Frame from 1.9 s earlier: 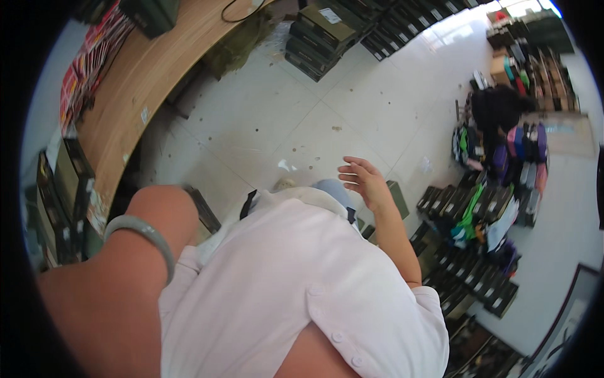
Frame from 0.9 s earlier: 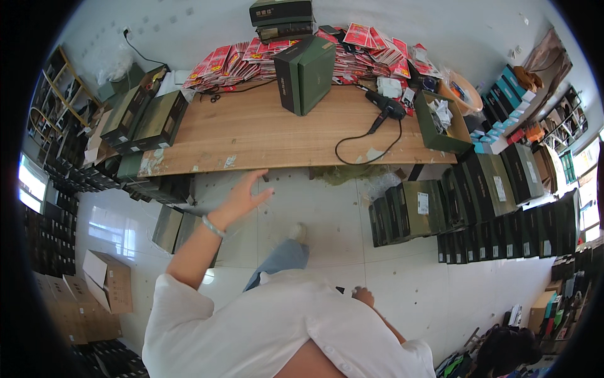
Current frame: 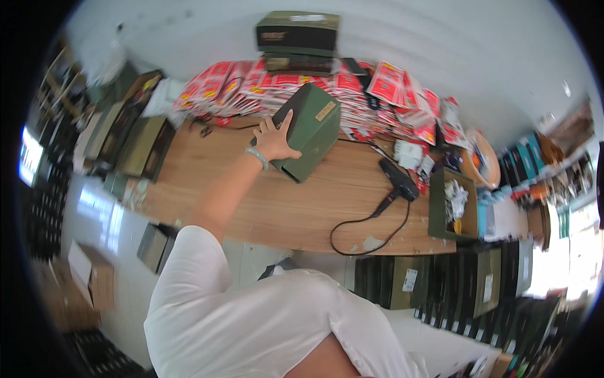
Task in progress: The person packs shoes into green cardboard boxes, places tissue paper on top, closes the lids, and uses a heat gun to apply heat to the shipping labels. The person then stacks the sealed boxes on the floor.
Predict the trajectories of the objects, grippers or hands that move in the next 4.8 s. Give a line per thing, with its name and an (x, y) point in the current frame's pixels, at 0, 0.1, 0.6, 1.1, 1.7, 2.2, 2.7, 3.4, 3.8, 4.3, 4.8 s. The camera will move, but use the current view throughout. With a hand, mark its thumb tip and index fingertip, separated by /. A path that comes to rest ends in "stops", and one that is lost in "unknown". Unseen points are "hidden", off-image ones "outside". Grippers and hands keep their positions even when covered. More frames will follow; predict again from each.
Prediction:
green shoebox with tan sticker: (307, 132) (283, 143) (237, 345) outside outside outside hidden hidden hidden hidden hidden
empty green shoebox: (181, 263) (181, 263) (181, 263) (181, 263) (181, 263) (181, 263) (181, 263) (147, 283) (142, 218) (213, 196) (209, 175)
left hand: (295, 159)/(286, 113) (273, 185)/(251, 141) (236, 368)/(247, 360) outside (229, 377)/(237, 373) (220, 358)/(225, 359) (185, 292)/(186, 296) (139, 300)/(145, 299) (135, 265)/(136, 255) (176, 195)/(169, 187) (176, 175)/(177, 186)
right hand: (351, 278)/(352, 275) (348, 270)/(349, 267) (307, 263)/(305, 259) (271, 295)/(273, 291) (265, 289)/(268, 287) (257, 263)/(261, 263) (208, 253)/(213, 250) (174, 262)/(179, 259) (196, 222)/(206, 214) (226, 233)/(247, 227) (268, 192)/(290, 194)

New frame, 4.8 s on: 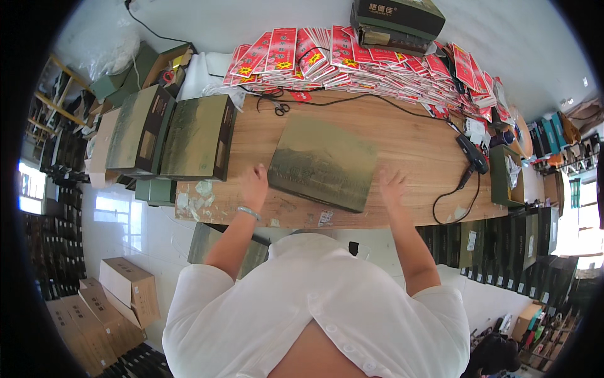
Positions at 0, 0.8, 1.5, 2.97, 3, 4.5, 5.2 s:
empty green shoebox: (323, 163) (317, 160) (309, 147) (291, 140) stops
green shoebox with shipping label: (469, 244) (469, 244) (469, 244) (469, 244) (469, 244) (484, 253) (421, 240)
left hand: (267, 167)/(263, 178) (247, 169)/(262, 183) (260, 187)/(257, 171) (402, 228)/(408, 211) (407, 230)/(412, 214) (488, 230)/(487, 235) (406, 230)/(417, 227)
right hand: (378, 173)/(393, 171) (374, 193)/(364, 196) (333, 113)/(349, 103) (465, 271)/(457, 270) (471, 275)/(462, 273) (501, 289)/(502, 287) (477, 274)/(487, 255)

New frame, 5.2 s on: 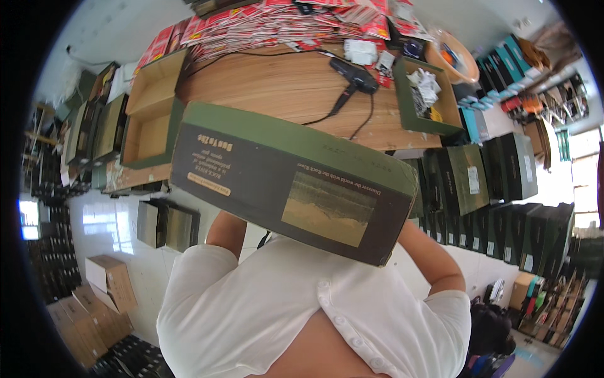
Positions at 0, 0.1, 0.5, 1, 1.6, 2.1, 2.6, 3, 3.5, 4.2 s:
green shoebox with shipping label: (294, 184) (277, 189) (249, 171) (258, 134) (265, 116) (254, 93) (256, 83) stops
small red card: hidden hidden hidden hidden hidden (219, 68) (219, 68) (232, 77) hidden hidden
left hand: (241, 168)/(260, 164) (221, 177)/(239, 172) (188, 190)/(203, 182) (203, 143)/(217, 145) (203, 126)/(209, 141) (185, 68)/(190, 74) (187, 56)/(190, 60) stops
right hand: (356, 220)/(356, 189) (343, 200)/(337, 168) (310, 117)/(308, 80) (298, 125)/(298, 99) (292, 82)/(298, 103) (299, 25)/(290, 54) (308, 32)/(299, 48) (265, 95)/(276, 84) (267, 116)/(268, 108) (254, 87)/(255, 80)

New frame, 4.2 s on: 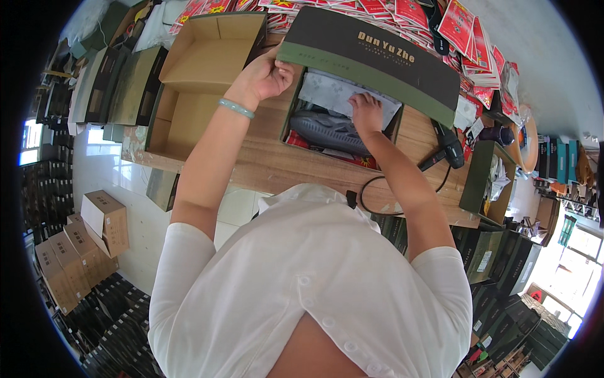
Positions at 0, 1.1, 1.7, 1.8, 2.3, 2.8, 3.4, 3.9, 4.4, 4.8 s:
green shoebox with shipping label: (351, 97) (352, 97) (349, 100) (347, 100) (352, 100) (347, 110) (342, 117) (333, 115) (324, 117) (333, 115)
black hair dryer (heat gun): (449, 146) (449, 146) (449, 146) (449, 146) (449, 146) (449, 146) (449, 146) (446, 139) (452, 140) (465, 139)
patterned white tissue paper: (344, 96) (344, 124) (349, 124) (345, 124) (346, 126) (341, 139) hidden hidden hidden hidden
left hand: (284, 45)/(287, 50) (284, 48)/(289, 54) (281, 52)/(288, 57) (279, 53)/(287, 58) (277, 57)/(284, 60) (269, 85)/(276, 89) (293, 108)/(282, 102) (287, 124)/(278, 119) (288, 133)/(262, 126) (292, 127)/(271, 117)
right hand: (348, 107)/(351, 99) (353, 130)/(353, 117) (327, 159)/(329, 154) (326, 156)/(327, 152) (328, 147)/(343, 159) (323, 158)/(328, 148) (393, 149)/(392, 145) (422, 154)/(427, 160) (446, 147)/(442, 150) (461, 164)/(449, 172)

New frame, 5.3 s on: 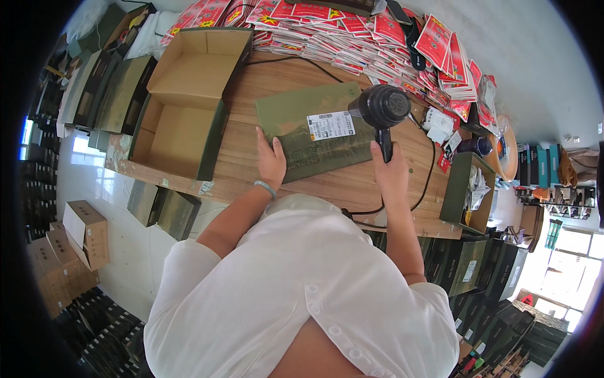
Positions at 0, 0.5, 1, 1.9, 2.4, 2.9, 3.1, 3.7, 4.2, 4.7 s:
black hair dryer (heat gun): (381, 108) (356, 106) (401, 131) (408, 142) (408, 145) (408, 146) (409, 147) (411, 144) (415, 147) (434, 153)
right hand: (375, 144)/(382, 155) (357, 145)/(367, 153) (387, 167)/(391, 174) (396, 176)/(395, 183) (396, 178)/(395, 186) (397, 180)/(395, 187) (398, 181)/(395, 187) (389, 182)/(394, 185) (392, 183)/(391, 186) (397, 180)/(391, 175)

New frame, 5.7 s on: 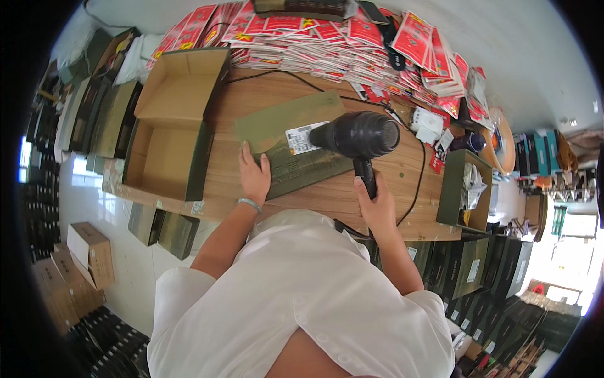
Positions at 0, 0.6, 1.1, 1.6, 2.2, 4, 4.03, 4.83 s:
black hair dryer (heat gun): (358, 136) (363, 140) (362, 114) (330, 113) (323, 124) (335, 111) (332, 112) (327, 125)
right hand: (356, 182)/(364, 177) (365, 182)/(374, 178) (361, 156)/(370, 154) (338, 154)/(348, 150) (332, 169)/(343, 162) (340, 154)/(352, 148) (337, 154)/(350, 149) (338, 170)/(348, 160)

